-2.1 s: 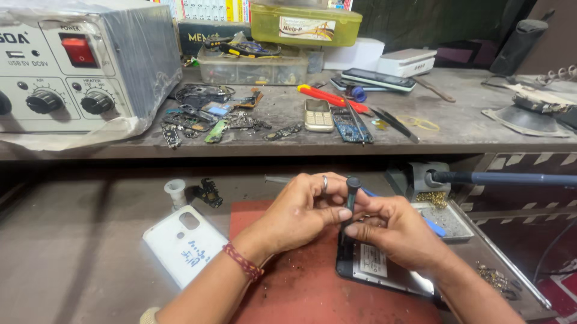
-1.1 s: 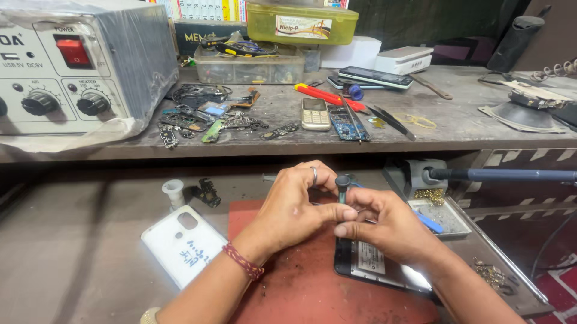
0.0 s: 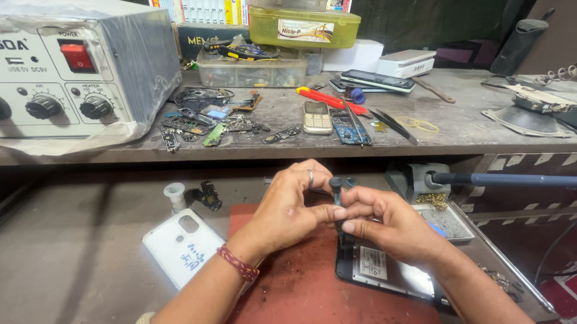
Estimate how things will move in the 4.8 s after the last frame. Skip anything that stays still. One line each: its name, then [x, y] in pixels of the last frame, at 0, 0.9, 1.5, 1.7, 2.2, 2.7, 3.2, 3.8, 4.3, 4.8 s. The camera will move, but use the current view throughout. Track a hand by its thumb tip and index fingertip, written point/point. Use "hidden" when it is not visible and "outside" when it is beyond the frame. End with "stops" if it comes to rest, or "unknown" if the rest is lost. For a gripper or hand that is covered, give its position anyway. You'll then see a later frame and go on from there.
left hand: [344, 214]/[339, 199] [353, 212]/[331, 188] [357, 219]/[329, 195] [358, 224]/[335, 194] [348, 211]/[344, 199] [360, 221]/[322, 204] [346, 211]/[360, 198] [349, 212]/[337, 199] [363, 216]/[357, 193] [344, 214]/[336, 201]
right hand: [344, 226]/[337, 211] [337, 234]/[351, 222] [336, 234]/[348, 224] [346, 230]/[344, 221] [346, 223]/[343, 217] [338, 236]/[334, 224] [346, 231]/[336, 222] [349, 226]/[333, 208] [341, 235]/[336, 227] [345, 224]/[329, 203]

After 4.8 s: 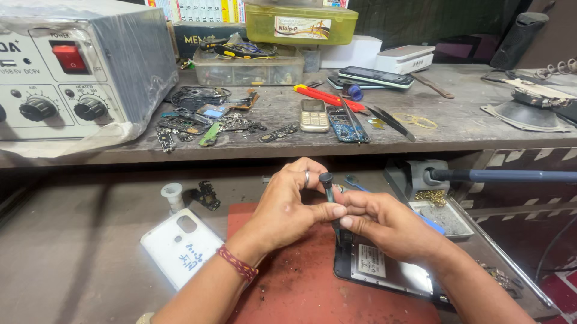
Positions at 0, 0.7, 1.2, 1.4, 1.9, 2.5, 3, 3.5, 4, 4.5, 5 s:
black and teal precision screwdriver: [332, 204] [345, 200] [345, 202] [344, 204] [344, 207] [349, 207] [341, 207] [344, 208] [344, 207] [335, 206] [342, 207]
left hand: [342, 213]/[334, 199] [341, 198]/[350, 182] [339, 201]/[351, 189] [340, 201]/[352, 190] [348, 209]/[355, 199] [355, 212]/[361, 195] [351, 223]/[337, 203] [350, 214]/[349, 205] [358, 227]/[333, 198] [351, 225]/[334, 203] [344, 208]/[357, 197]
right hand: [343, 222]/[327, 202] [343, 221]/[335, 208] [344, 225]/[331, 212] [345, 225]/[332, 214] [346, 229]/[335, 222] [344, 232]/[338, 227] [343, 235]/[345, 230] [344, 230]/[334, 218] [339, 237]/[360, 233] [341, 235]/[331, 214] [343, 231]/[341, 229]

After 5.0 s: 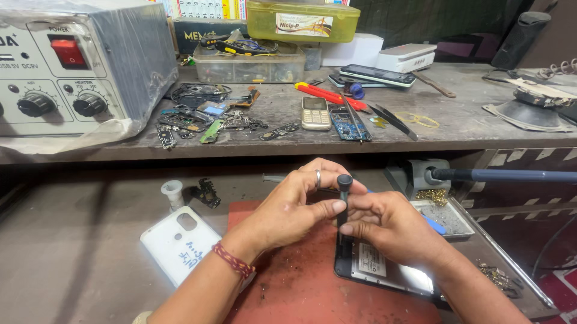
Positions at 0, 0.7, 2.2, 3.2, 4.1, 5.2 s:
black and teal precision screwdriver: [343, 207] [340, 204] [345, 208] [336, 205] [337, 214] [345, 226]
left hand: [345, 208]/[357, 197] [356, 220]/[347, 191] [344, 216]/[350, 204] [342, 208]/[338, 198] [314, 222]/[297, 220] [318, 210]/[320, 206]
right hand: [343, 230]/[341, 229] [341, 225]/[336, 214] [343, 230]/[338, 224] [342, 225]/[329, 213] [349, 228]/[339, 205] [358, 217]/[353, 211]

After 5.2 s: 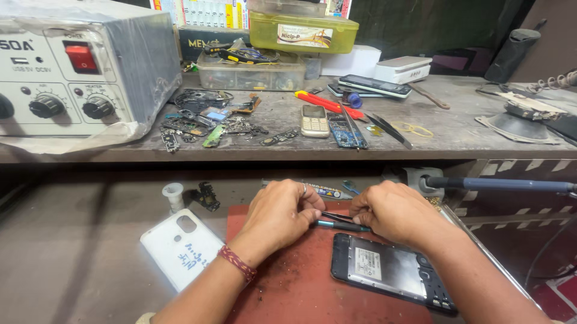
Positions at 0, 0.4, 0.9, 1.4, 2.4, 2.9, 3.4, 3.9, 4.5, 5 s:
black tweezers: [343, 218] [343, 218] [347, 205] [362, 185] [354, 208] [354, 208] [358, 203] [358, 203] [358, 204] [363, 201]
left hand: [316, 213]/[319, 209] [317, 213]/[317, 208] [329, 201]/[319, 198] [323, 241]/[326, 228] [326, 247]/[334, 233] stops
right hand: [355, 221]/[351, 215] [363, 216]/[358, 216] [356, 219]/[349, 199] [349, 218]/[347, 209] [342, 234]/[342, 227] [343, 234]/[341, 228] [344, 230]/[340, 215] [344, 229]/[342, 217] [343, 230]/[340, 217] [345, 224]/[347, 217]

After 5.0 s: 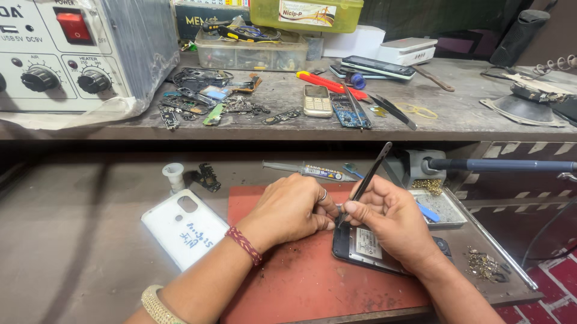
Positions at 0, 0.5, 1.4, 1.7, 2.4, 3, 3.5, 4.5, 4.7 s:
black and teal precision screwdriver: [342, 210] [342, 210] [342, 210] [335, 206] [363, 177] [363, 178] [361, 177] [344, 181] [341, 185]
black smartphone with back cover removed: [389, 250] [389, 250] [389, 250] [389, 250] [392, 250] [392, 245] [382, 235] [378, 238] [378, 239]
black tweezers: [365, 182] [352, 167] [324, 188] [352, 204] stops
left hand: [326, 227]/[334, 216] [327, 221]/[321, 212] [304, 199]/[308, 193] [311, 210]/[312, 199] [333, 239]/[336, 205] [335, 246]/[329, 223] [333, 217]/[340, 197] [325, 221]/[343, 203] [324, 223]/[337, 200]
right hand: [347, 205]/[349, 198] [335, 193]/[337, 186] [336, 204]/[341, 193] [338, 206]/[337, 193] [358, 176]/[362, 183] [363, 178]/[362, 182] [360, 182]/[357, 180] [347, 186]/[342, 182] [342, 193]/[340, 194]

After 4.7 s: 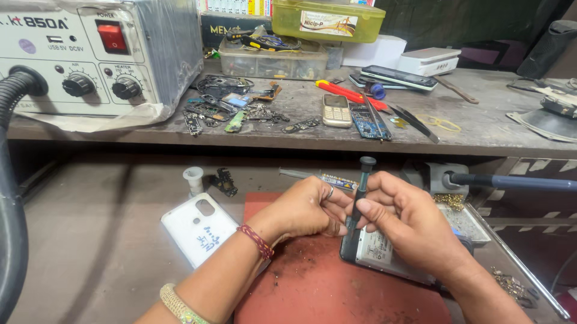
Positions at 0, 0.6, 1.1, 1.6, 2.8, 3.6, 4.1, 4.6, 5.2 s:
black and teal precision screwdriver: [360, 196] [354, 205] [353, 209] [356, 210] [376, 207] [353, 211] [357, 214] [350, 211] [353, 206]
left hand: [341, 233]/[355, 210] [341, 243]/[343, 227] [340, 244]/[341, 229] [362, 199]/[377, 191] [389, 224]/[375, 209] [375, 228]/[361, 207] [375, 220]/[377, 209] [372, 235]/[338, 203] [374, 221]/[343, 203]
right hand: [361, 204]/[358, 204] [354, 214]/[345, 213] [354, 220]/[346, 217] [357, 219]/[343, 212] [360, 240]/[364, 243] [349, 240]/[345, 231] [355, 235]/[344, 225] [349, 235]/[348, 229] [353, 241]/[345, 222]

